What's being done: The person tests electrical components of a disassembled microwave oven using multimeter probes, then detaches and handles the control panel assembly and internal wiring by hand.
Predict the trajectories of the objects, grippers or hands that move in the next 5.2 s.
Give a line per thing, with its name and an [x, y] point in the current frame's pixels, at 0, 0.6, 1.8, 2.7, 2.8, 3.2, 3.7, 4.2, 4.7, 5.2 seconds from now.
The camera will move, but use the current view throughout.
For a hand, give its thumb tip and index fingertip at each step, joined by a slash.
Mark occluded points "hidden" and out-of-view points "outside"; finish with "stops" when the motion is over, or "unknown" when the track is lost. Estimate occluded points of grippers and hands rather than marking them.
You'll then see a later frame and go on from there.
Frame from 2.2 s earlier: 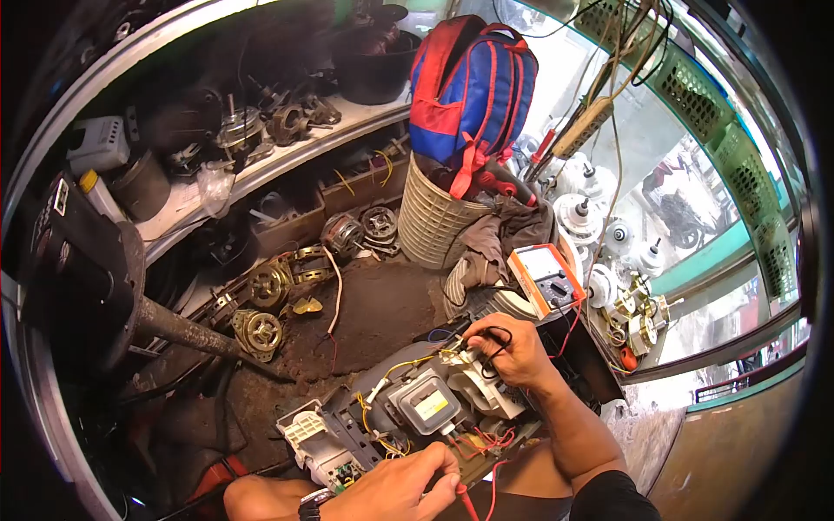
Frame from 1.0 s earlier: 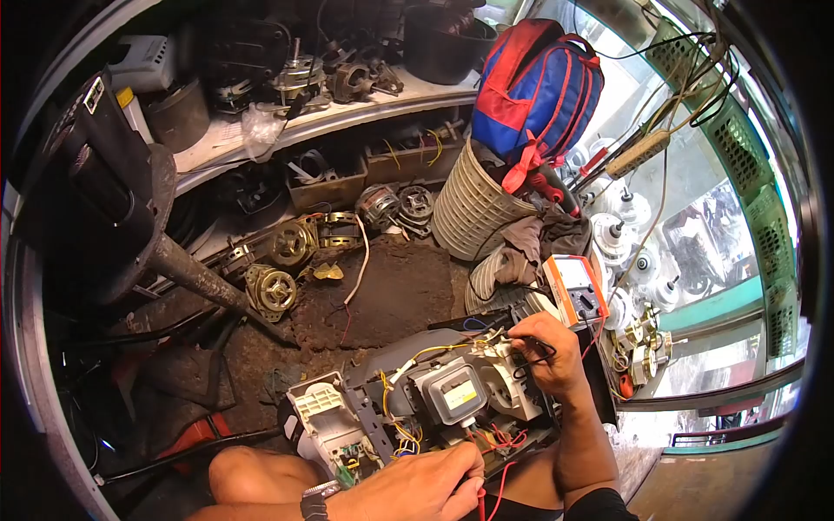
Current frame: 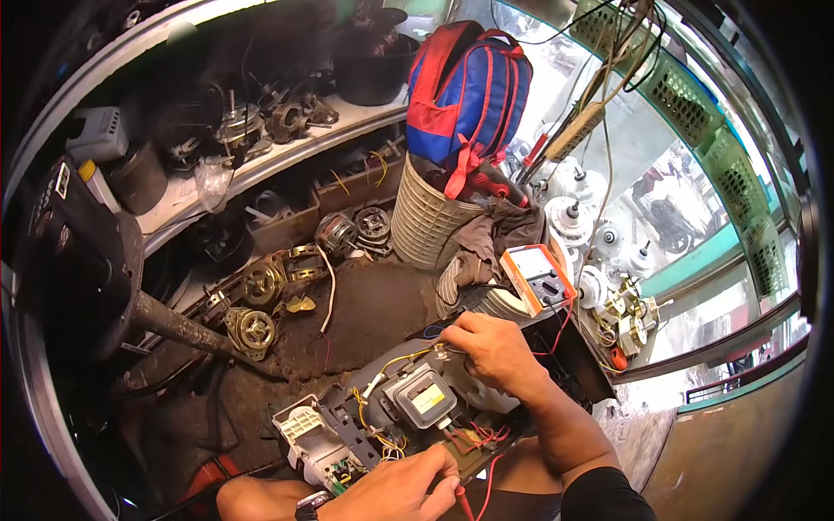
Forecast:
red multimeter probe: [465, 504] [470, 507] hidden [479, 502] [470, 487] [446, 458] [460, 458] [473, 475] stops
black multimeter probe: [443, 339] [447, 339] [479, 315] [561, 321] [554, 353] [523, 487] [521, 484] [542, 377] [487, 329] [482, 329]
black power plug with cord: hidden hidden hidden hidden hidden [420, 454] [433, 455] [440, 469] [433, 471] [436, 465]
left hand: [458, 482]/[451, 472] [463, 484]/[453, 476] [481, 442]/[472, 449] [463, 477]/[457, 476] [452, 464]/[447, 465] [422, 442]/[422, 437] [431, 461]/[440, 443] [442, 481]/[449, 462] [441, 479]/[446, 463] [435, 480]/[442, 457]
right hand: [461, 347]/[450, 337] [462, 346]/[452, 337] [466, 354]/[466, 345] [559, 312]/[553, 309] [560, 319]/[550, 318] [456, 486]/[456, 465] [470, 476]/[464, 463] [558, 348]/[523, 361] [489, 317]/[488, 314] [475, 333]/[480, 323]

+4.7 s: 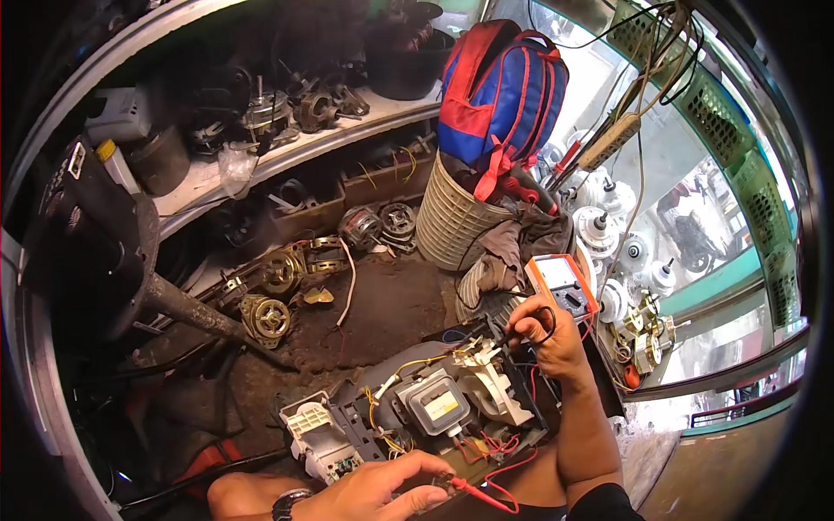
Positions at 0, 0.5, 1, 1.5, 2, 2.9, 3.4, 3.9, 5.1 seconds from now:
red multimeter probe: [473, 491] [473, 484] [484, 486] [483, 483] [485, 474] [499, 493] outside outside [545, 498]
black multimeter probe: [508, 339] [503, 338] [497, 344] [497, 346] [494, 350] [496, 350] [592, 421] [571, 493] [551, 497]
black power plug with cord: [439, 482] [442, 474] [452, 477] [453, 471] [460, 474] [470, 479] outside outside hidden
left hand: [446, 491]/[453, 475] [439, 490]/[449, 466] [456, 486]/[466, 473] [457, 482]/[468, 465] [465, 477]/[475, 463] [470, 488]/[475, 474] outside outside outside
right hand: [512, 327]/[510, 324] [495, 342]/[502, 332] [487, 347]/[493, 336] [486, 350]/[497, 339] [487, 352]/[495, 341] [489, 351]/[496, 340] [596, 422]/[586, 401] [570, 499]/[575, 487] [541, 512]/[538, 504]

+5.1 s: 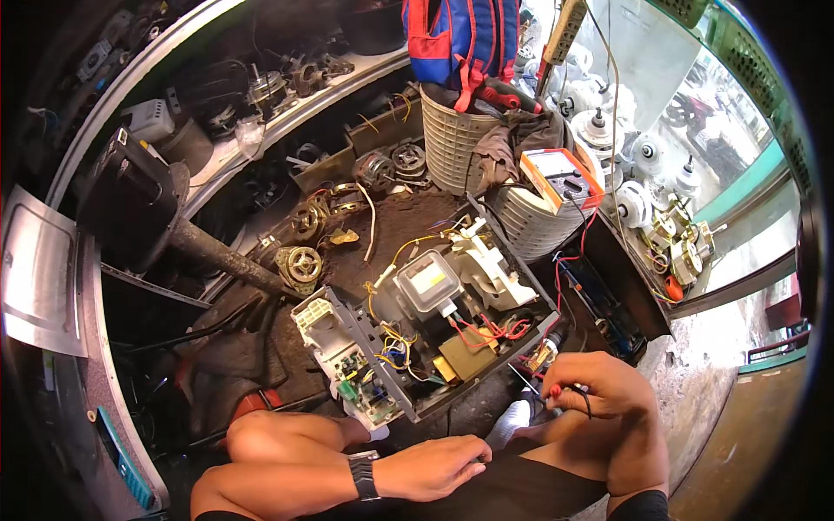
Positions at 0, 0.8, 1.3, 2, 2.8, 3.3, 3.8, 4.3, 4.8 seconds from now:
red multimeter probe: [555, 389] [550, 339] [585, 288] [594, 287] [586, 299] [569, 314] [533, 322] [515, 367] [515, 367]
black multimeter probe: [563, 388] [564, 351] [594, 313] [591, 311] [576, 321] [565, 331] hidden hidden hidden
microwave control panel with circuit board: [345, 362] [345, 362] [345, 362] [357, 355] [327, 360] [335, 364] stops
left hand: [481, 469]/[484, 458] [471, 439]/[476, 431] [472, 492]/[478, 477] [296, 327]/[326, 325] [280, 338]/[299, 311] [281, 329]/[310, 315] [288, 327]/[319, 317] [291, 321]/[324, 321] [299, 323]/[326, 320]
right hand: [552, 409]/[548, 399] [554, 369]/[553, 354] [574, 325]/[578, 312] [576, 322]/[579, 293] [562, 332]/[563, 301] [555, 344]/[546, 313] [554, 366]/[524, 341] outside outside

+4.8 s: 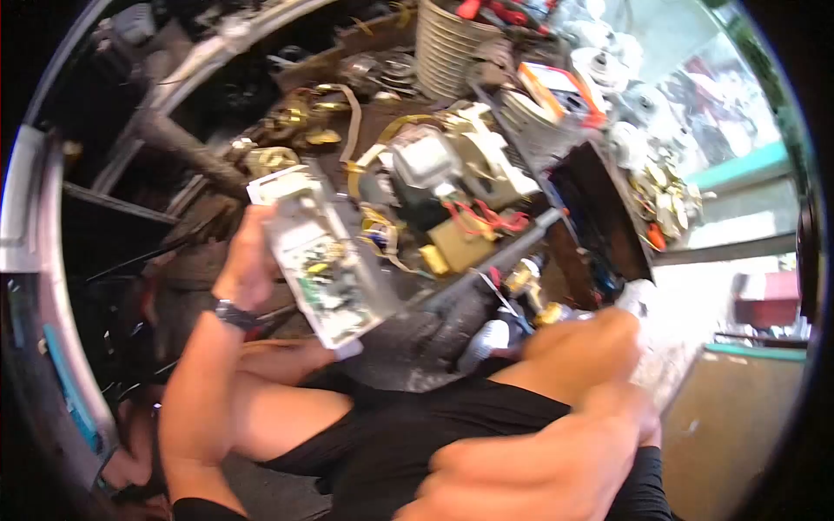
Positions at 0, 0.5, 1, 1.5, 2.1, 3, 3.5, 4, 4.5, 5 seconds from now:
microwave control panel with circuit board: [313, 257] [314, 248] [316, 248] [317, 248] [319, 263] [322, 264] [318, 263] [315, 262] [302, 247] [305, 235]
left hand: [272, 200]/[302, 201] [271, 200]/[293, 189] [269, 202]/[295, 194] [272, 202]/[295, 193] [270, 207]/[307, 208] [271, 213]/[304, 211] [271, 212]/[307, 211] [271, 214]/[304, 212] [260, 208]/[286, 191] [266, 202]/[299, 181]
right hand: [440, 517]/[456, 507] [380, 490]/[398, 478] [367, 516]/[369, 500] [414, 351]/[411, 331] [404, 357]/[403, 332] [409, 356]/[409, 333] [409, 360]/[394, 324] [404, 363]/[389, 324] [402, 366]/[386, 327] [405, 369]/[391, 334]

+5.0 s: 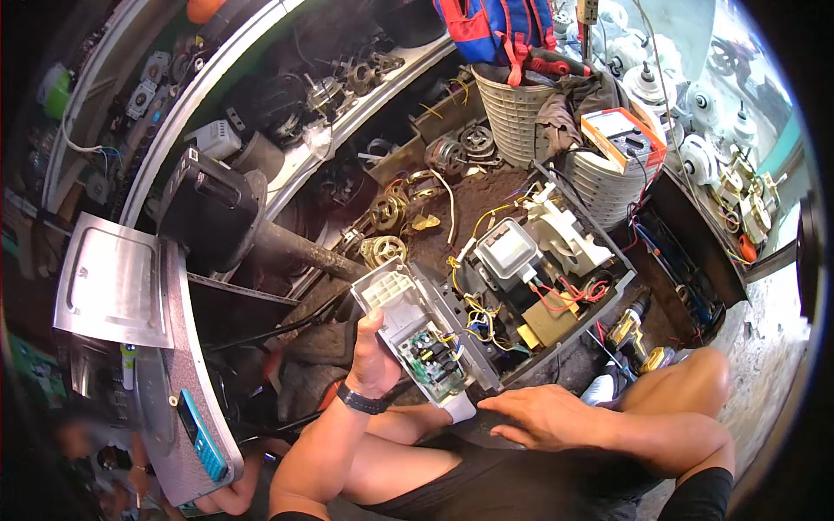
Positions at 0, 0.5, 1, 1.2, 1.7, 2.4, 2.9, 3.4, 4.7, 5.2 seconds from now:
microwave control panel with circuit board: [412, 332] [408, 352] [411, 335] [410, 330] [408, 334] [396, 334] [401, 338] [412, 341] stops
left hand: [378, 309]/[403, 285] [348, 331]/[399, 305] [345, 310]/[410, 284] [348, 308]/[414, 282] [389, 326]/[413, 286] [374, 324]/[397, 293] [365, 303]/[399, 288] [365, 296]/[411, 289] [367, 286]/[421, 292] [369, 287]/[422, 289]
right hand: [496, 432]/[486, 404] [477, 444]/[466, 421] [500, 383]/[499, 359] [475, 374]/[473, 352] [437, 345]/[416, 294] [458, 347]/[447, 328] [462, 357]/[456, 341] [462, 357]/[456, 343] [504, 478]/[506, 468] [491, 413]/[487, 406]

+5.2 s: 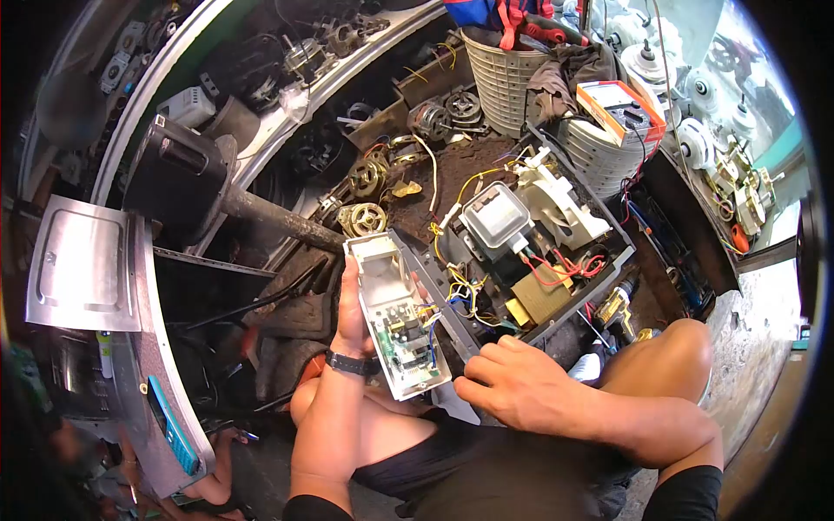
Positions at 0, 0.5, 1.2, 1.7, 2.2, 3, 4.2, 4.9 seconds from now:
left hand: [342, 256]/[402, 258] [341, 253]/[405, 257] [342, 257]/[402, 254] [334, 265]/[391, 257] [338, 269]/[386, 269] [341, 268]/[386, 270] [347, 257]/[394, 258] [343, 262]/[394, 259]
right hand: [479, 398]/[474, 390] [507, 509]/[519, 499] [494, 419]/[496, 412] [495, 404]/[489, 396] [513, 371]/[501, 356] [496, 332]/[469, 319] [550, 322]/[546, 312] [528, 329]/[525, 312]

